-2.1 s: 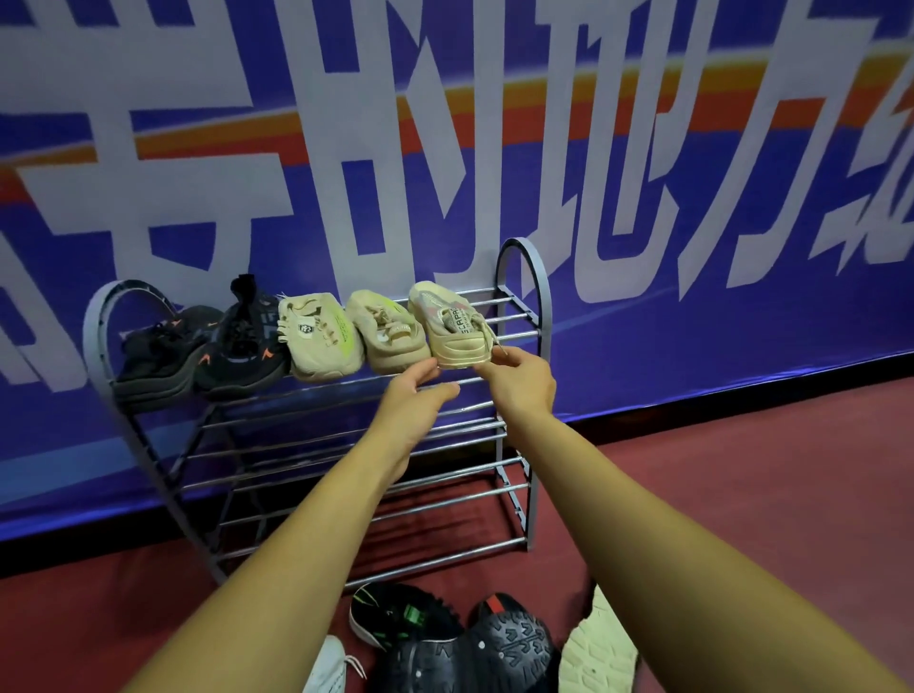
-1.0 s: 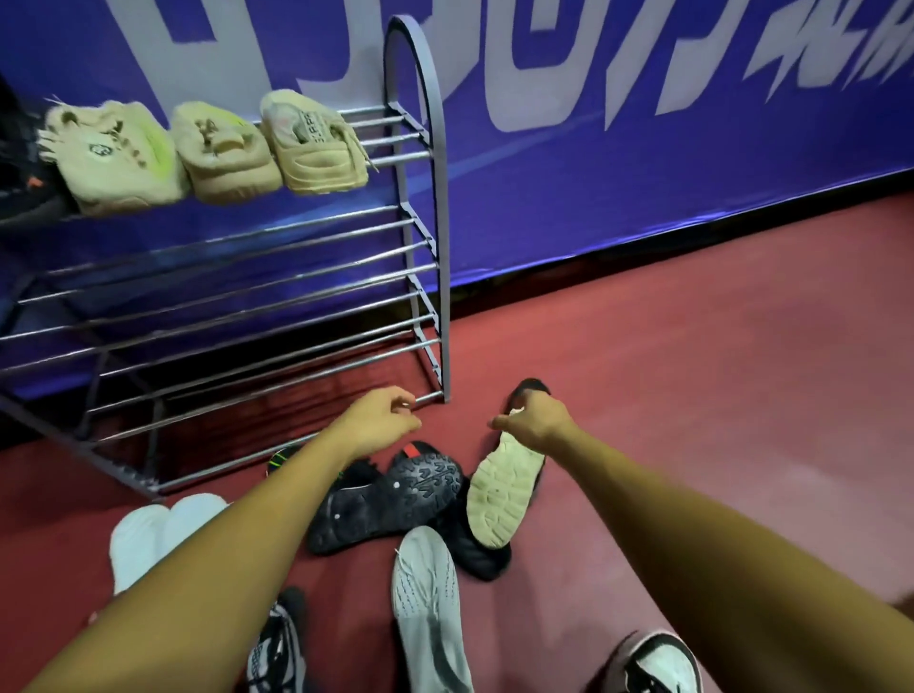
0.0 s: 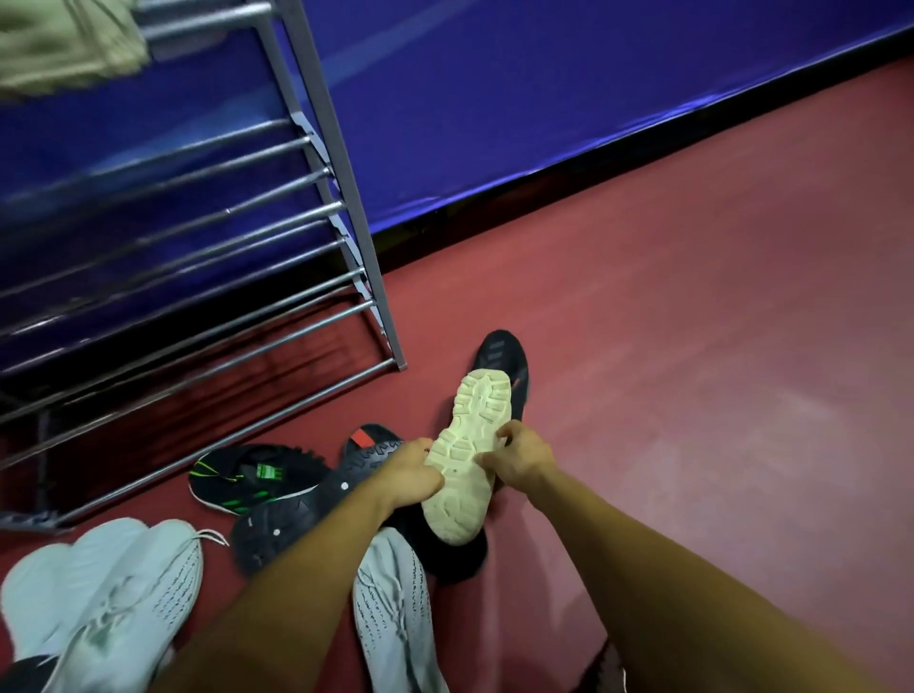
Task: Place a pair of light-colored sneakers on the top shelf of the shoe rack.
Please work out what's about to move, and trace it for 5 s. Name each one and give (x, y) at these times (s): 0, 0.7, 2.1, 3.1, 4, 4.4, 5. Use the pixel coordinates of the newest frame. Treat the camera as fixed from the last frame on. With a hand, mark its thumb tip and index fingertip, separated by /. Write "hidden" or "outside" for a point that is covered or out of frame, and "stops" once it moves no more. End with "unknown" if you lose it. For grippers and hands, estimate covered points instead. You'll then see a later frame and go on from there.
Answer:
beige sneaker with pink and grey accents: (468, 454) (324, 371) outside outside outside outside outside
left hand: (434, 484)/(446, 456) (289, 402)/(298, 376) outside outside outside outside (138, 10)/outside
right hand: (482, 457)/(496, 437) (369, 337)/(382, 306) outside outside/(152, 2) outside outside outside/(237, 2)

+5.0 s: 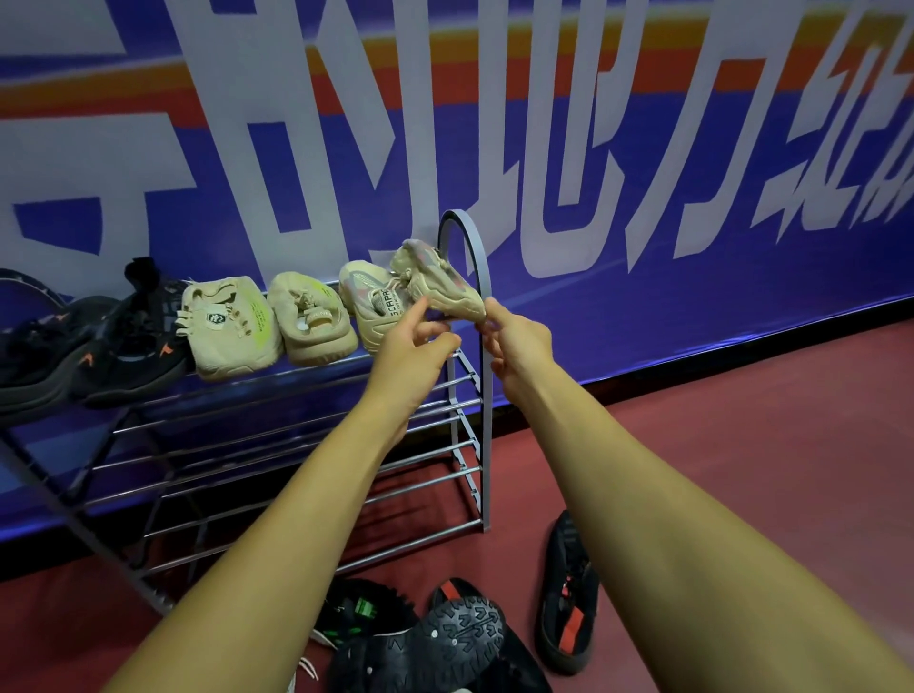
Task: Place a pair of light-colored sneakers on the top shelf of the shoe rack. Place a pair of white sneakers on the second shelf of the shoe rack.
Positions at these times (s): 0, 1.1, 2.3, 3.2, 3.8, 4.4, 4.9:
beige sneaker with pink and grey accents: (438, 281) (425, 260) stops
white sneaker with green heel stripe: outside outside outside (351, 633) (179, 493) (139, 466) (129, 471)
left hand: (455, 338)/(442, 289) (409, 497)/(402, 469) outside (315, 663)/(304, 631) (113, 524)/(121, 504) (99, 487)/(106, 484) (78, 522)/(95, 518)
right hand: (484, 306)/(478, 323) (443, 467)/(454, 477) outside (336, 619)/(370, 596) (162, 492)/(159, 472) (139, 475)/(146, 471) (134, 520)/(134, 489)

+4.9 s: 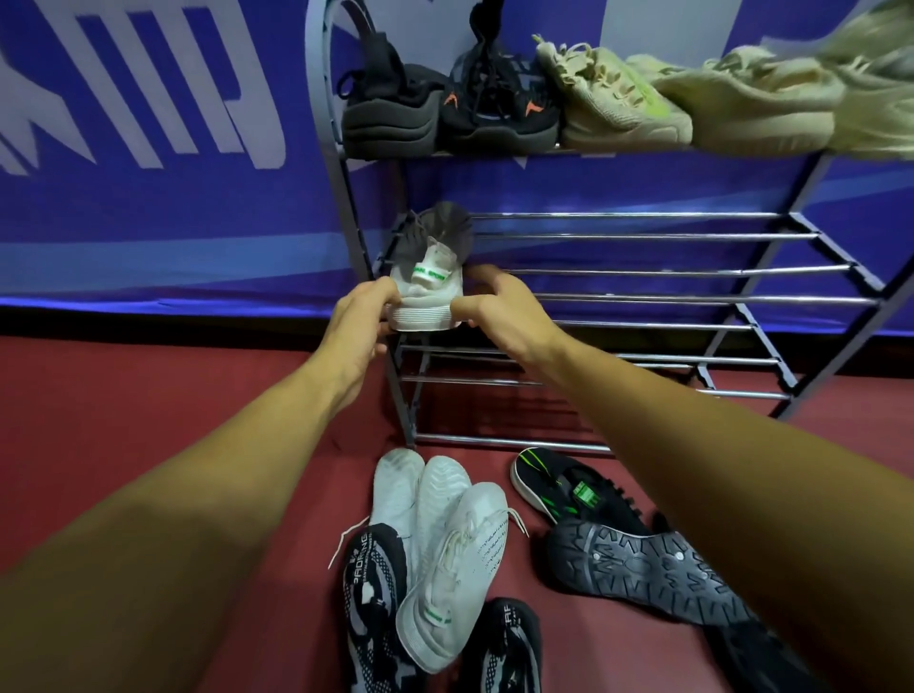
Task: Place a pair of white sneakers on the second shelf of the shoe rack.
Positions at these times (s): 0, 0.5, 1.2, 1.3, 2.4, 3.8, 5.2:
white sneaker with green heel stripe: (454, 576) (454, 576) (454, 576) (454, 576) (464, 581) (541, 363) (505, 258)
left hand: (403, 299)/(411, 302) (402, 284)/(402, 275) (461, 420)/(430, 395) (465, 462)/(445, 433) (456, 559)/(455, 556) (519, 380)/(511, 388) (490, 330)/(496, 301)
right hand: (450, 315)/(444, 285) (430, 291)/(433, 258) (473, 399)/(486, 376) (474, 442)/(488, 416) (474, 618)/(488, 560) (586, 295)/(598, 315) (543, 307)/(539, 283)

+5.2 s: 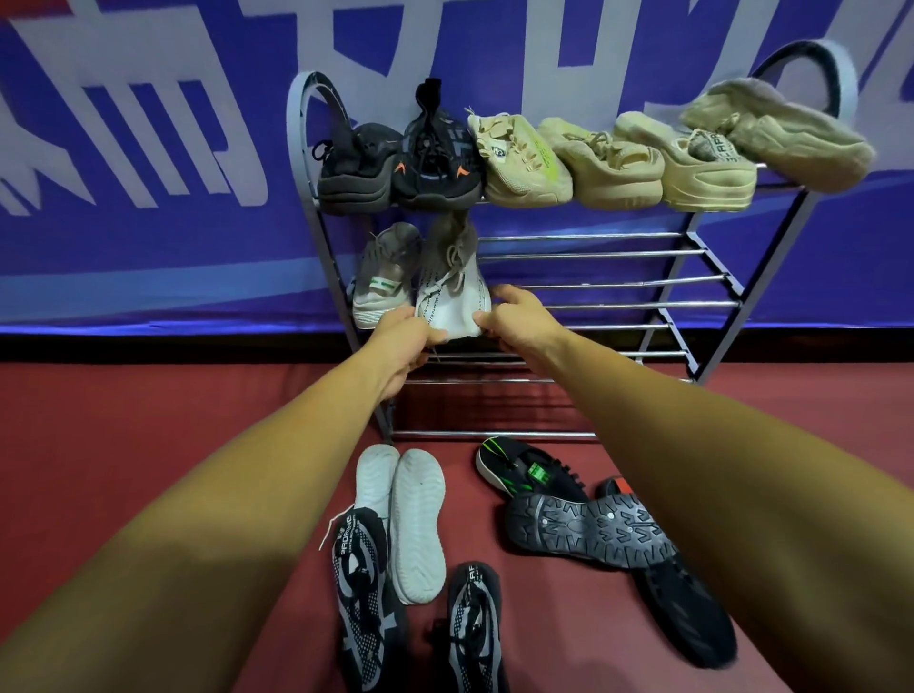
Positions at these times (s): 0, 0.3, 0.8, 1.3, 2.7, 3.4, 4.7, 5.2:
white sneaker with ribbed sole: (418, 524) (418, 524) (418, 524) (418, 524) (418, 517) (490, 469) (545, 297) (538, 292)
left hand: (441, 338)/(446, 315) (460, 338)/(445, 319) (455, 324)/(442, 304) (443, 390)/(427, 371) (392, 521)/(394, 505) (498, 464)/(476, 456) (521, 325)/(523, 330) (524, 332)/(524, 317)
right hand: (480, 319)/(478, 300) (473, 313)/(483, 299) (468, 310)/(477, 318) (452, 385)/(465, 391) (424, 538)/(428, 536) (495, 488)/(510, 491) (560, 272)/(541, 299) (570, 284)/(574, 301)

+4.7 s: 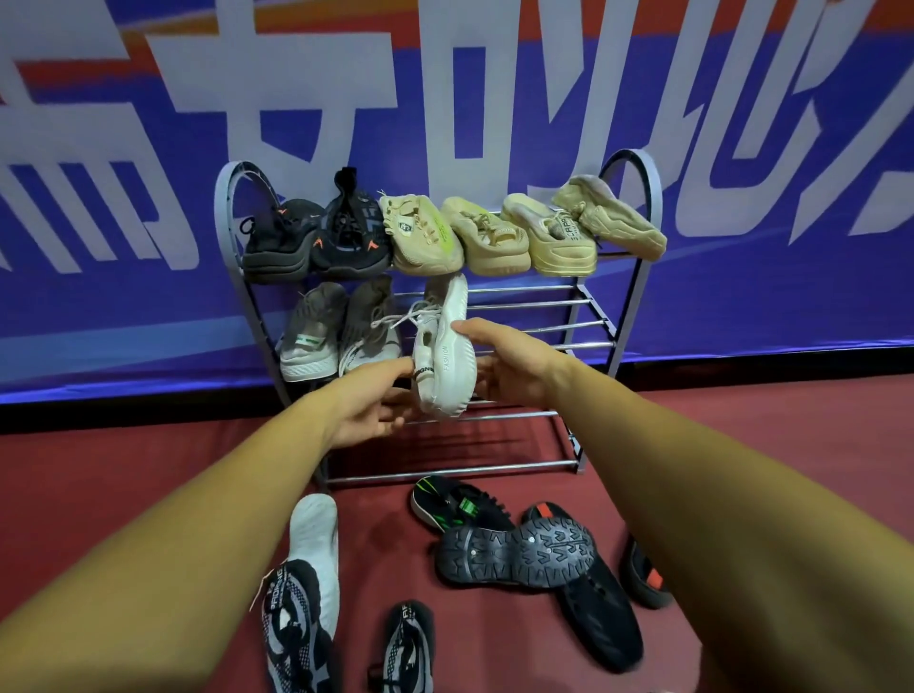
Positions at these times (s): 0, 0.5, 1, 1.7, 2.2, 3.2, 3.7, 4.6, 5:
white sneaker with ribbed sole: (443, 347) (441, 343) (435, 341) (427, 326) stops
white sneaker with ribbed sole: (314, 550) (314, 550) (314, 550) (314, 550) (314, 550) (314, 550) (316, 550) (386, 514) (448, 450)
left hand: (423, 372)/(426, 376) (430, 377)/(428, 365) (430, 360)/(415, 346) (425, 374)/(410, 342) (403, 408)/(403, 394) (324, 514)/(332, 511) (295, 544)/(301, 543) (367, 522)/(371, 500) (432, 439)/(433, 427)
right hand: (449, 327)/(441, 349) (465, 335)/(472, 349) (440, 389)/(444, 370) (419, 368)/(440, 357) (426, 391)/(435, 376) (342, 522)/(357, 523) (330, 563)/(338, 560) (398, 539)/(406, 511) (449, 458)/(452, 454)

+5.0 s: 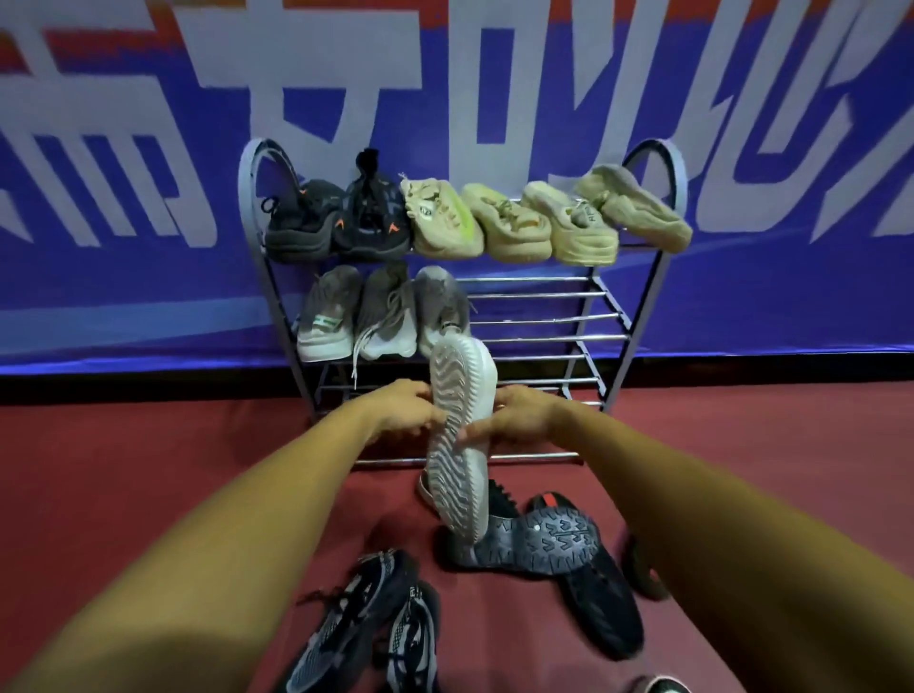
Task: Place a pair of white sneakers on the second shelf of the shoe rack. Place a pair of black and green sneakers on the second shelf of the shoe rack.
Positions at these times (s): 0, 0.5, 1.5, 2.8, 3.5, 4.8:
white sneaker with ribbed sole: (461, 434) (529, 372) (509, 326) (502, 315) stops
left hand: (446, 423)/(447, 412) (534, 417)/(513, 369) (509, 347)/(500, 342) (508, 382)/(482, 346) (482, 498)/(480, 487) (471, 537)/(459, 521)
right hand: (464, 442)/(467, 438) (514, 355)/(526, 361) (519, 369)/(530, 366) (511, 377)/(529, 373) (505, 494)/(518, 484) (524, 519)/(523, 507)

